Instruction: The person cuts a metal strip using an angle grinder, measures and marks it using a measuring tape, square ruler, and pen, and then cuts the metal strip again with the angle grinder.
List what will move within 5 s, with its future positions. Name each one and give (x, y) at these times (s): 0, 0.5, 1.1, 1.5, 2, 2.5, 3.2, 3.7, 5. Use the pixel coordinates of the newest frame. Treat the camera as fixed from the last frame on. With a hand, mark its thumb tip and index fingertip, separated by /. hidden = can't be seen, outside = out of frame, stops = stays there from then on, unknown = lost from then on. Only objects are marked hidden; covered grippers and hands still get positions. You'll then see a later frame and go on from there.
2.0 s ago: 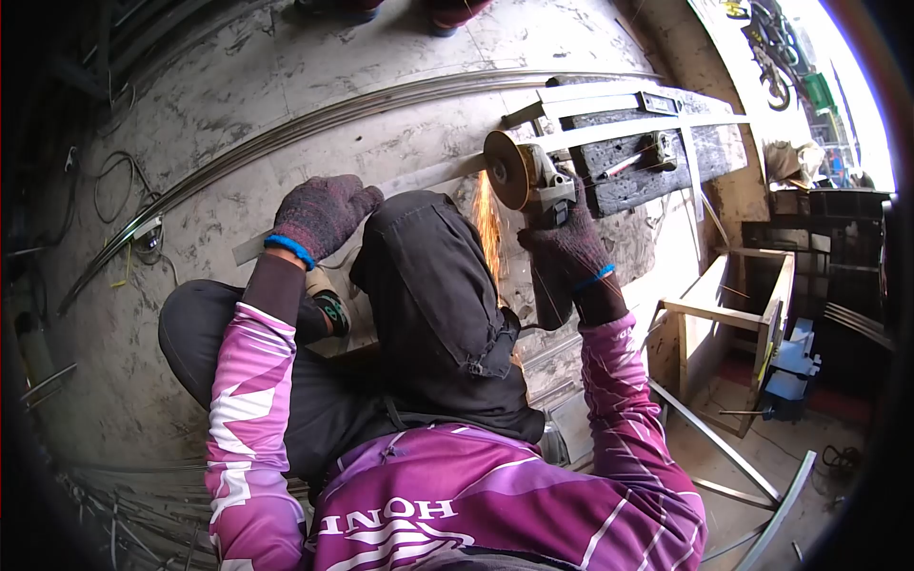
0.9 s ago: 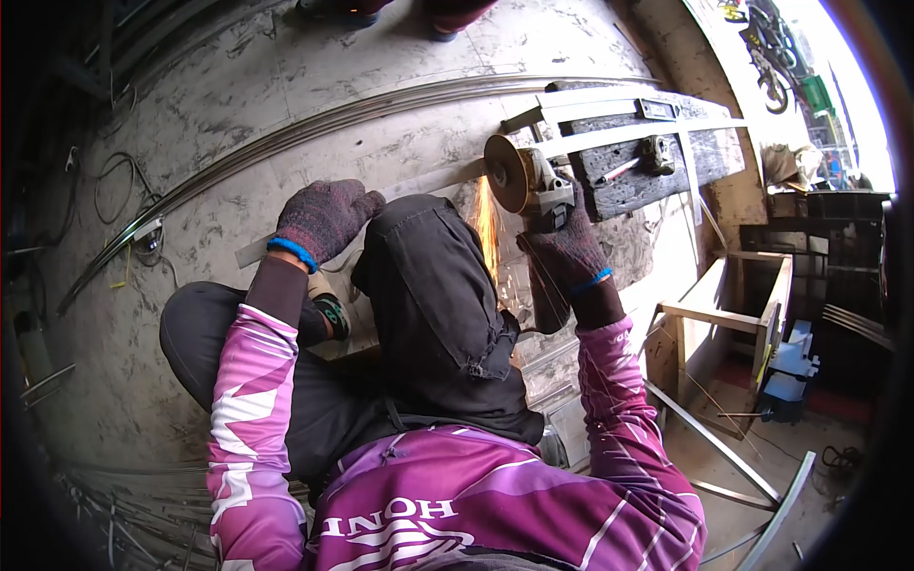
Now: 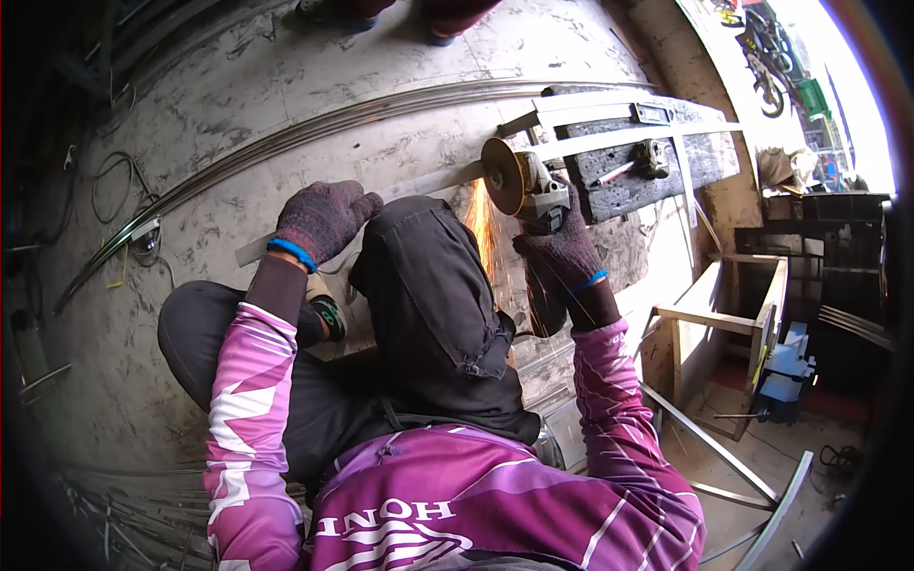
angle grinder: (541, 204) (549, 219) (614, 294) (587, 277) (559, 290) (563, 274) (585, 277) (583, 274) (590, 292)
short metal strip: (357, 206) (352, 202) (386, 294) (407, 286) (408, 287) (409, 280) (419, 278) (407, 276) (406, 333)
left hand: (377, 204)/(351, 207) (371, 199)/(343, 204) (376, 313)/(377, 287) (395, 303)/(391, 281) (400, 303)/(395, 276) (422, 307)/(391, 268) (416, 299)/(407, 284) (421, 297)/(402, 255) (389, 358)/(371, 321)
right hand: (517, 244)/(550, 178) (527, 261)/(552, 196) (586, 323)/(633, 272) (567, 302)/(618, 253) (546, 313)/(586, 268) (539, 299)/(585, 249) (565, 306)/(609, 258) (563, 304)/(607, 256) (566, 315)/(608, 266)

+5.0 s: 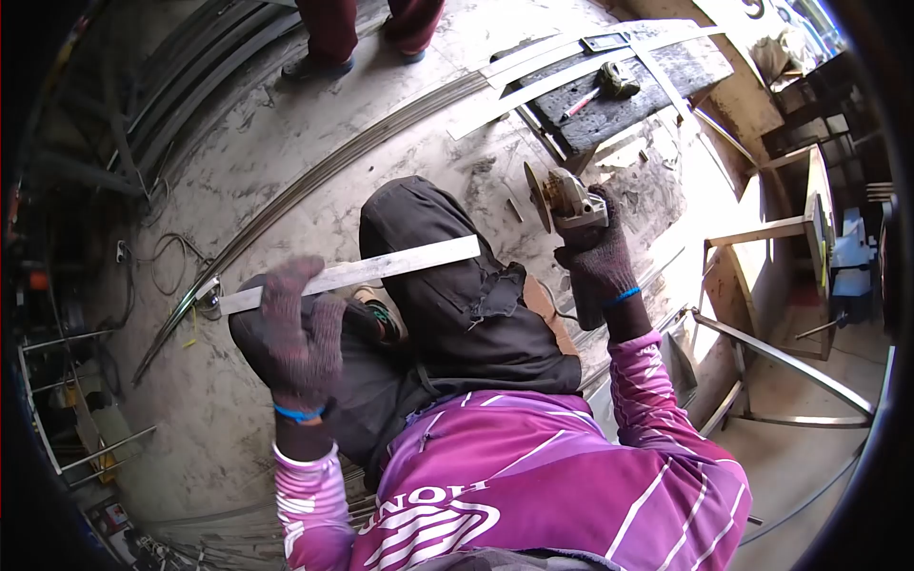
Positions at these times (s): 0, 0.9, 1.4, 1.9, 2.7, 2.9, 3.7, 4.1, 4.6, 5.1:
angle grinder: (578, 221) (551, 201) (534, 209) (531, 194) (531, 204) (556, 218) (546, 208) (550, 199) (544, 186) (535, 192)
short metal strip: (347, 273) (358, 249) (361, 250) (364, 248) (360, 247) (357, 254) (363, 251) (368, 244) (363, 256) (367, 250)
left hand: (337, 295)/(317, 267) (353, 268)/(348, 262) (359, 259)/(346, 262) (364, 258)/(349, 261) (362, 257)/(345, 259) (367, 264)/(347, 261) (372, 260)/(352, 259) (369, 253)/(354, 255) (379, 269)/(360, 258) (377, 271)/(374, 270)
right hand: (558, 252)/(590, 190) (543, 235)/(572, 168) (537, 237)/(557, 176) (529, 218)/(559, 162) (537, 230)/(556, 176) (550, 247)/(577, 188) (547, 238)/(573, 177) (544, 232)/(574, 168) (530, 218)/(562, 151) (515, 222)/(548, 156)

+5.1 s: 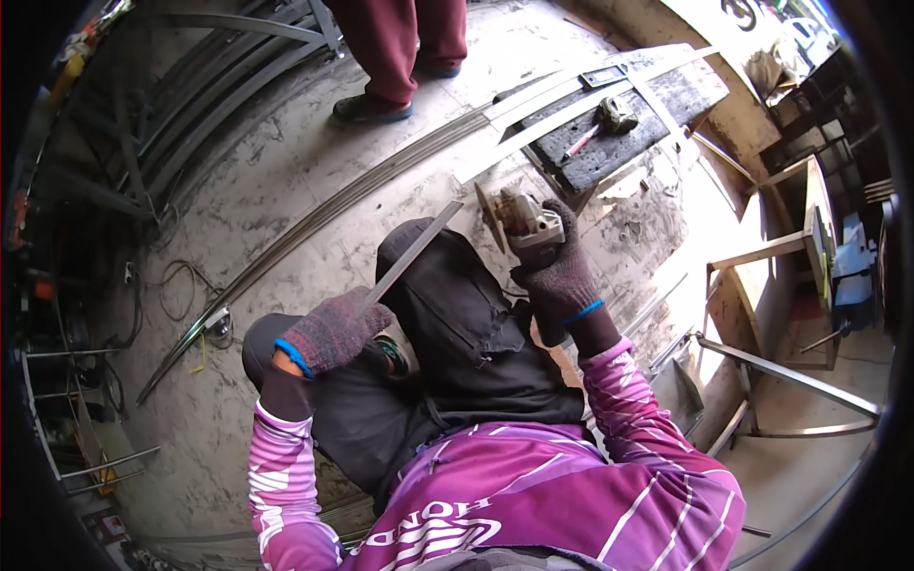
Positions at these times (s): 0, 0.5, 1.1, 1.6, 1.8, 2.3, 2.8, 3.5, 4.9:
angle grinder: (534, 237) (568, 238) (665, 245) (637, 276) (609, 277) (601, 270) stops
short metal strip: (371, 298) (380, 292) (274, 262) (255, 292) (245, 301) (248, 302) (252, 290) (249, 271) (289, 170)
left hand: (381, 319)/(378, 317) (375, 331)/(385, 316) (262, 286)/(252, 266) (257, 307)/(252, 303) (246, 313)/(244, 309) (254, 312)/(245, 304) (254, 305)/(247, 304) (244, 297)/(237, 289) (295, 325)/(298, 317)
right hand: (514, 269)/(546, 202) (541, 271)/(548, 253) (599, 266)/(589, 249) (611, 277)/(598, 274) (594, 272)/(586, 277) (604, 265)/(591, 267) (539, 236)/(528, 239) (588, 287)/(594, 285) (278, 156)/(284, 164)

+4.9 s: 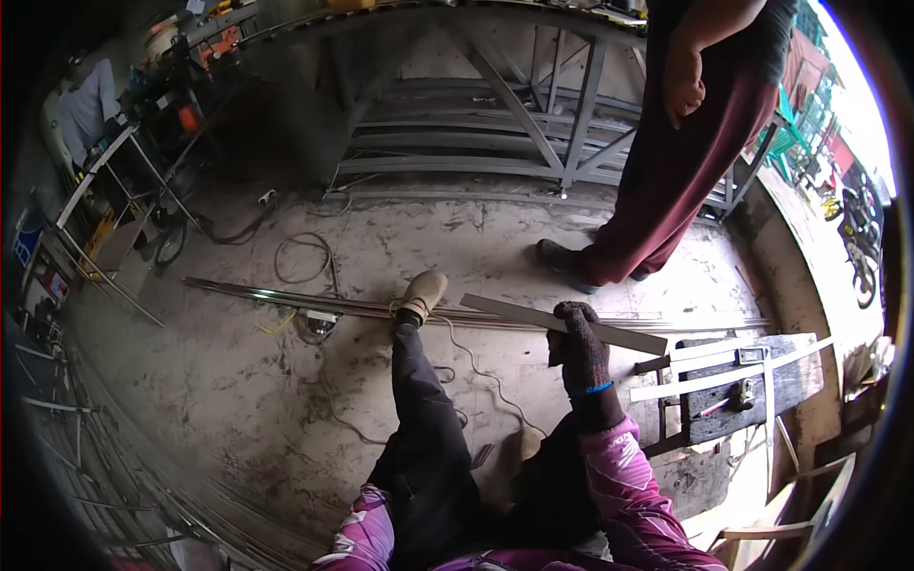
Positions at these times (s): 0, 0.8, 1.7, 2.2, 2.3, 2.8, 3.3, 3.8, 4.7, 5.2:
short metal strip: (564, 324) (588, 326) (572, 326) (623, 336) (636, 342) (669, 326) (647, 320) (654, 323) (691, 324) (680, 315)
left hand: (410, 397)/(414, 391) (444, 399)/(443, 391) (378, 446)/(368, 439) (365, 383)/(353, 369) (396, 358)/(384, 335) (560, 350)/(552, 336) (541, 358)/(536, 345) (577, 348)/(574, 335) (560, 346)/(557, 328) (562, 348)/(568, 336)
right hand: (568, 309)/(559, 313) (582, 306)/(574, 312) (568, 308)/(562, 314) (578, 306)/(568, 310) (581, 309)/(571, 312) (634, 302)/(628, 296) (591, 311)/(583, 308) (576, 324)/(573, 311) (665, 297)/(650, 302) (635, 305)/(626, 301)

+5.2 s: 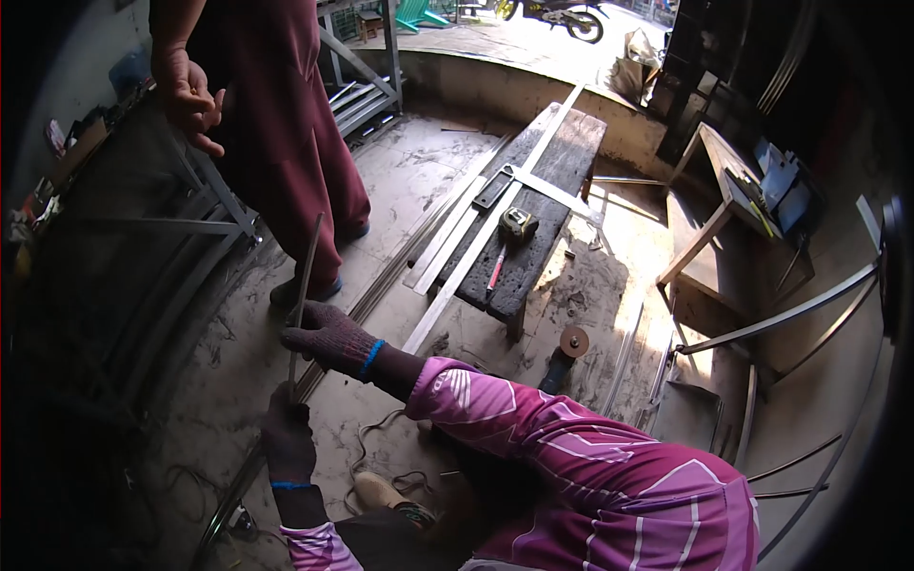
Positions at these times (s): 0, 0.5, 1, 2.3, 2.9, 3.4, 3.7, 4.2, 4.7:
short metal strip: (299, 314) (336, 278) (348, 280) (452, 240) stops
left hand: (299, 404)/(293, 392) (313, 401)/(309, 394) (307, 416)/(307, 396) (309, 418)/(306, 407) (304, 422)/(301, 410) (303, 423)/(299, 410) (291, 417)/(267, 393) (293, 415)/(278, 397) (296, 409)/(297, 415)
right hand: (283, 333)/(286, 328) (330, 256)/(330, 264) (345, 250)/(343, 262) (457, 217)/(457, 215) (458, 201)/(468, 189) (307, 345)/(307, 328) (251, 407)/(245, 372) (294, 325)/(292, 317) (302, 303)/(301, 305)

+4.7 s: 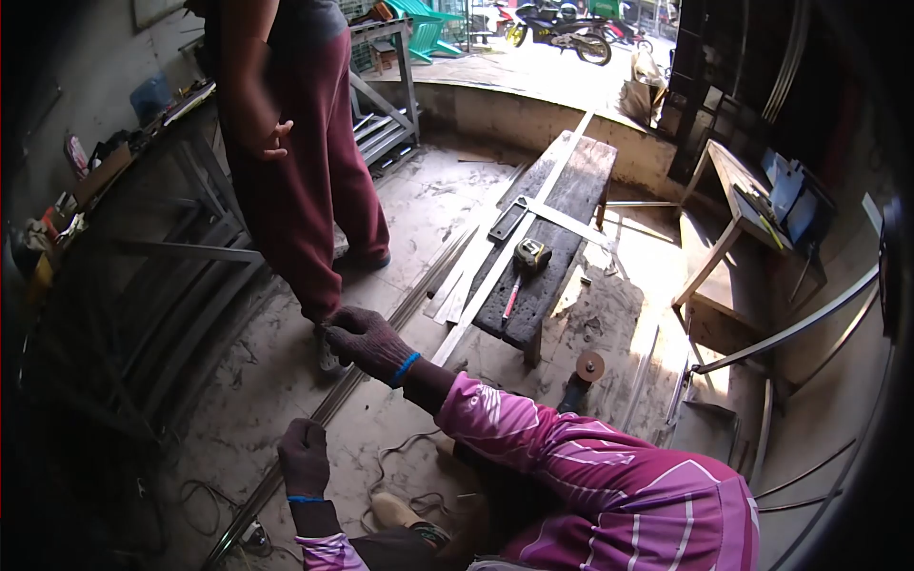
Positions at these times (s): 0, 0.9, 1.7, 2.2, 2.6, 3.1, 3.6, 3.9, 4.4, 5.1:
long metal strip: (514, 240) (514, 240) (514, 240) (514, 240) (514, 240) (511, 242) (507, 248) (499, 255) (481, 294) (481, 294)
left hand: (319, 428)/(319, 433) (320, 425)/(320, 435) (326, 431)/(318, 442) (333, 430)/(328, 438) (357, 417)/(347, 409) (454, 355)/(434, 348) (417, 408)/(399, 403) (389, 441)/(370, 432) (321, 442)/(316, 440) (327, 456)/(322, 451)
right hand: (327, 330)/(326, 331) (333, 319)/(334, 327) (385, 277)/(399, 296) (596, 240)/(601, 258) (538, 324)/(546, 335) (471, 472)/(461, 458) (472, 471)/(467, 461) (474, 470)/(468, 461) (459, 475)/(449, 465) (540, 262)/(551, 235)

